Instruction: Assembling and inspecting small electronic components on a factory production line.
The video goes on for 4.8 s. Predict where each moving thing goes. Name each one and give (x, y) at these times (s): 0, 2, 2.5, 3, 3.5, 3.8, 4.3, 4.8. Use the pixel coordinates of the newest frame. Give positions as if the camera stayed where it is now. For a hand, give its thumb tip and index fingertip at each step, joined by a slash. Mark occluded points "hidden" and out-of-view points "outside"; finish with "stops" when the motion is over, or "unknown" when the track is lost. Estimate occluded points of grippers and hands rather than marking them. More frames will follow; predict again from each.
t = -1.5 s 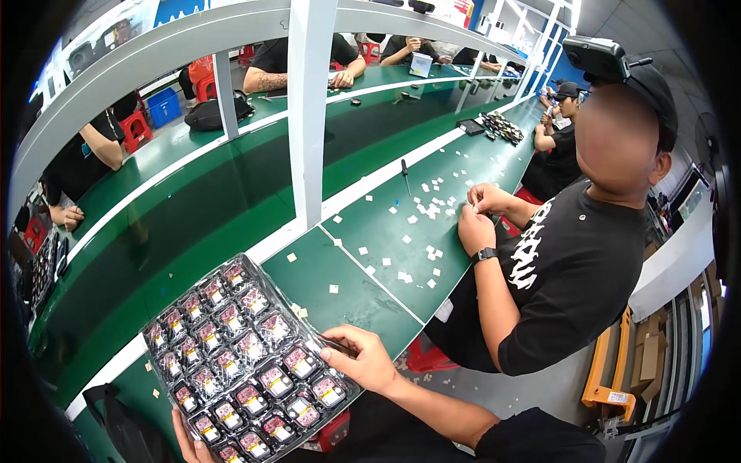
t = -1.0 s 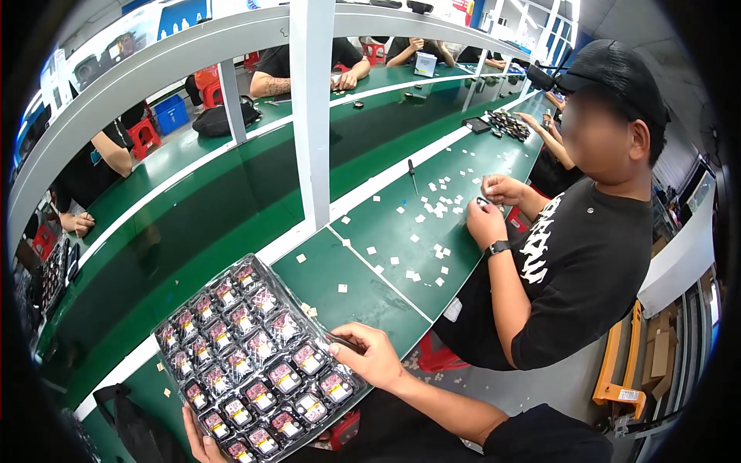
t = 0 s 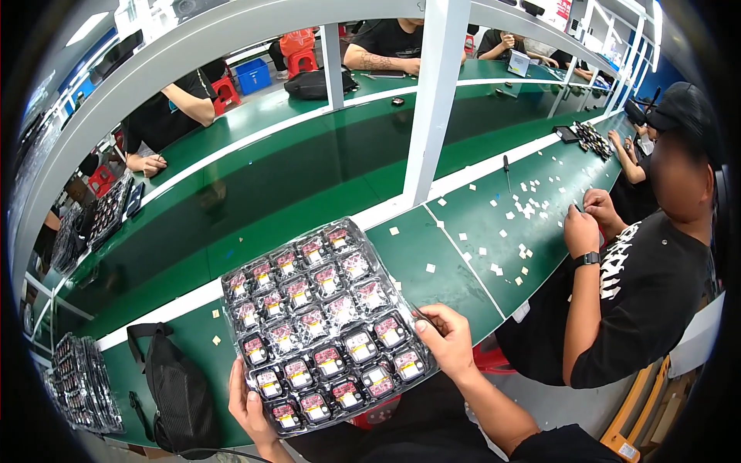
metal tweezers: (426, 319) (412, 323) (417, 320) (434, 326) (450, 299) (452, 299) (472, 353) (401, 361)
small black module with red circuit board: hidden (447, 279) (447, 279) (447, 279) (443, 286) (443, 289) (427, 346) (370, 370)
left hand: (251, 393)/(238, 361) (237, 384)/(226, 357) (226, 379)/(217, 350) (236, 385)/(225, 356) (237, 403)/(223, 372) (316, 427)/(274, 397) (412, 398)/(381, 350) (382, 392)/(362, 344)
right hand: (414, 324)/(414, 316) (400, 324)/(402, 314) (411, 323)/(411, 309) (444, 332)/(444, 320) (442, 298)/(452, 283) (441, 300)/(451, 284) (428, 369)/(449, 327) (393, 377)/(394, 347)

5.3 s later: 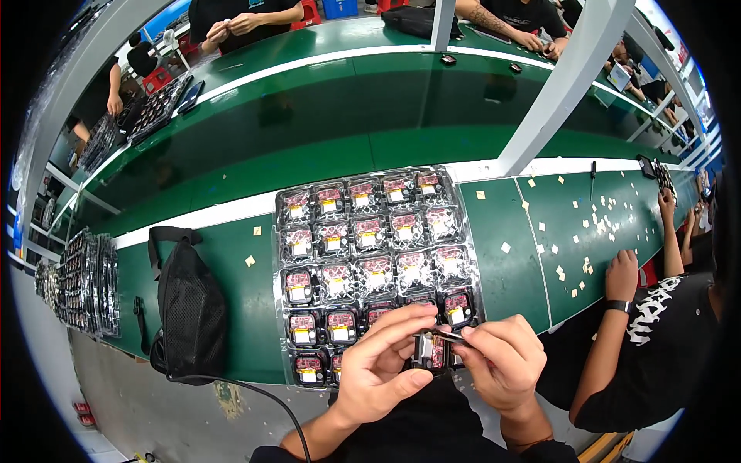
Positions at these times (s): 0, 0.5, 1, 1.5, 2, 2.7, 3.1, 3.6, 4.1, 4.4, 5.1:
metal tweezers: (452, 337) (452, 341) (454, 342) (468, 329) (501, 288) (490, 296) stops
small black module with red circuit board: (431, 351) (434, 354) (434, 353) (403, 350) (349, 283) (336, 279) stops
left hand: (431, 379)/(430, 318) (435, 378)/(433, 320) (440, 378)/(436, 322) (409, 369)/(398, 316) (352, 305)/(340, 295) (350, 310)/(339, 299) (350, 318)/(342, 296) (348, 315)/(340, 292) (347, 317)/(340, 291) (349, 318)/(339, 289) (351, 318)/(347, 287)
right hand: (454, 347)/(464, 331) (457, 346)/(466, 338) (460, 347)/(468, 338) (468, 335)/(476, 323) (499, 294)/(501, 286) (483, 298)/(486, 288) (483, 298)/(487, 287) (478, 298)/(481, 285) stops

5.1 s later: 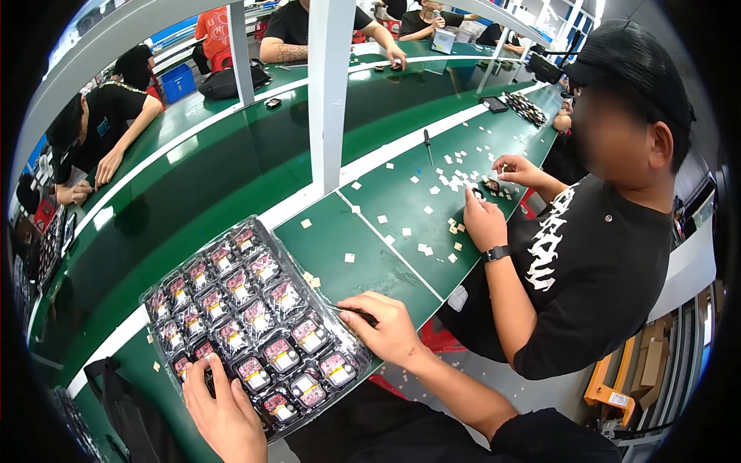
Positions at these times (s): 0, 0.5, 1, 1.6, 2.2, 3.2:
left hand: (234, 381)/(214, 356) (216, 379)/(207, 366) (214, 373)/(212, 368) (214, 373)/(214, 364) (218, 381)/(215, 362) (241, 372)/(232, 358)
right hand: (345, 315)/(343, 303) (346, 312)/(344, 300) (360, 305)/(356, 296) (360, 304)/(358, 296) (362, 305)/(359, 296) (387, 269)/(383, 261)

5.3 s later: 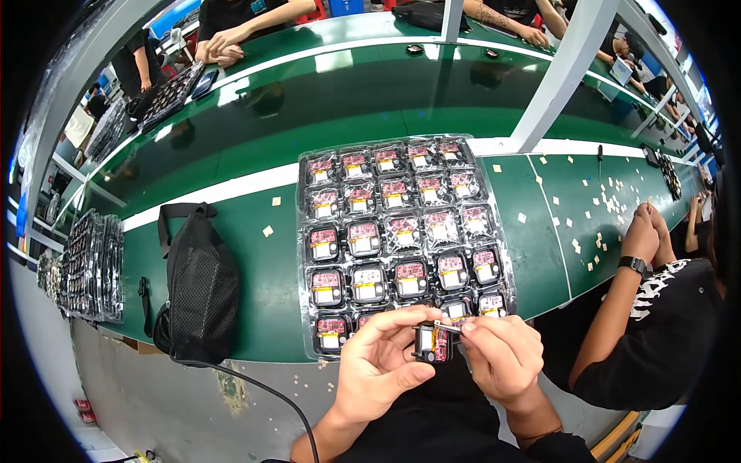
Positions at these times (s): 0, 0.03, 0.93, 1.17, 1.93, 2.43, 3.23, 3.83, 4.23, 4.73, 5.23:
metal tweezers: (449, 328) (449, 328) (449, 327) (446, 327) (538, 257) (523, 251) (510, 360) (468, 328) (468, 331) (465, 336) (463, 335)
small black module with red circuit board: (433, 343) (433, 343) (435, 342) (432, 341) (405, 234) stops
small black module with red circuit board: hidden hidden hidden (529, 232) (529, 232) (530, 237) (475, 342) (457, 343) (453, 347) stops
left hand: (430, 377)/(419, 313) (430, 377)/(419, 314) (436, 371)/(423, 311) (434, 370)/(422, 313) (415, 257)/(406, 245) (421, 273)/(409, 244) (471, 373)/(465, 308) (457, 370)/(449, 305) (453, 374)/(447, 309) stops
right hand: (466, 332)/(471, 326) (466, 332)/(470, 326) (465, 330)/(470, 324) (463, 331)/(465, 323) (536, 256)/(540, 244) (518, 253)/(529, 239) (470, 395)/(506, 324) (472, 335)/(484, 327) stops

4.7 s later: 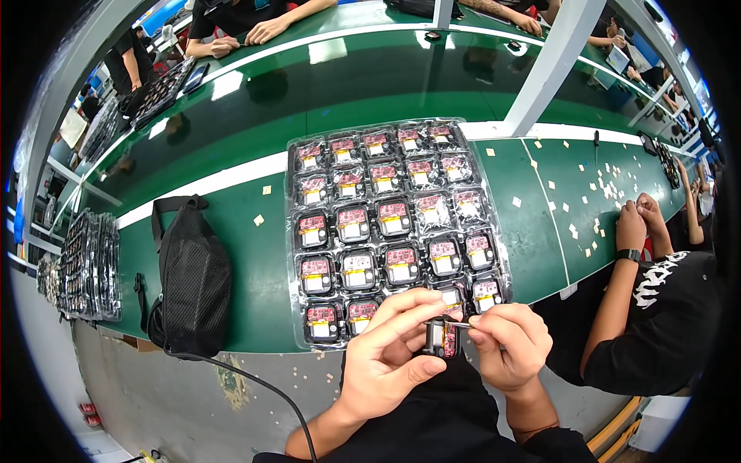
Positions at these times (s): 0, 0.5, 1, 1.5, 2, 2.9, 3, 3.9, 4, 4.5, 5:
metal tweezers: (459, 324) (456, 322) (458, 320) (472, 322) (467, 320) (458, 318) (459, 319) (513, 279) stops
small black module with red circuit board: (442, 338) (442, 338) (448, 335) (457, 334) (458, 334) (451, 332) (451, 329) (439, 247) (434, 239) (430, 213) (430, 212)
left hand: (444, 367)/(442, 301) (447, 365)/(439, 300) (451, 359)/(439, 296) (460, 363)/(449, 297) (462, 358)/(450, 297) (457, 354)/(441, 295) unknown
right hand: (461, 329)/(476, 318) (464, 325)/(475, 318) (464, 323)/(477, 315) (475, 325)/(488, 316) (469, 322)/(484, 316) (464, 323)/(475, 314) (465, 323)/(476, 314) (490, 281)/(505, 255) (487, 284)/(502, 254) (482, 294)/(502, 255) (482, 292)/(503, 256)

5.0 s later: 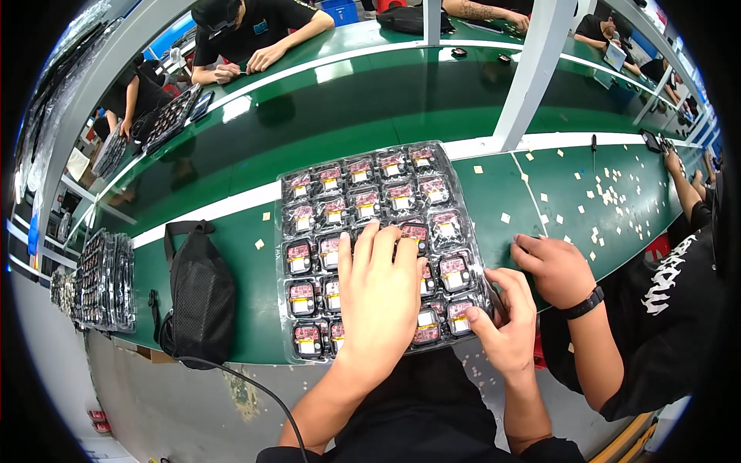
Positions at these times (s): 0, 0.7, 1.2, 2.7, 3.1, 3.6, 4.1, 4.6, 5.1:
metal tweezers: (496, 300) (500, 297) (532, 271) (429, 342) (426, 343) stops
small black module with red circuit board: hidden (540, 250) (529, 258) (404, 358) (399, 359) (396, 355) (397, 358) (401, 360) (404, 355)
left hand: (419, 262)/(410, 250) (403, 268)/(409, 245) (409, 272)/(412, 249) (424, 383)/(405, 331) (409, 389)/(399, 328) (407, 383)/(395, 324) (407, 386)/(397, 327) (407, 385)/(398, 328) (409, 379)/(398, 326)
right hand: (465, 310)/(488, 274) (478, 306)/(496, 271) (525, 269)/(536, 260) (440, 347)/(445, 340) stops

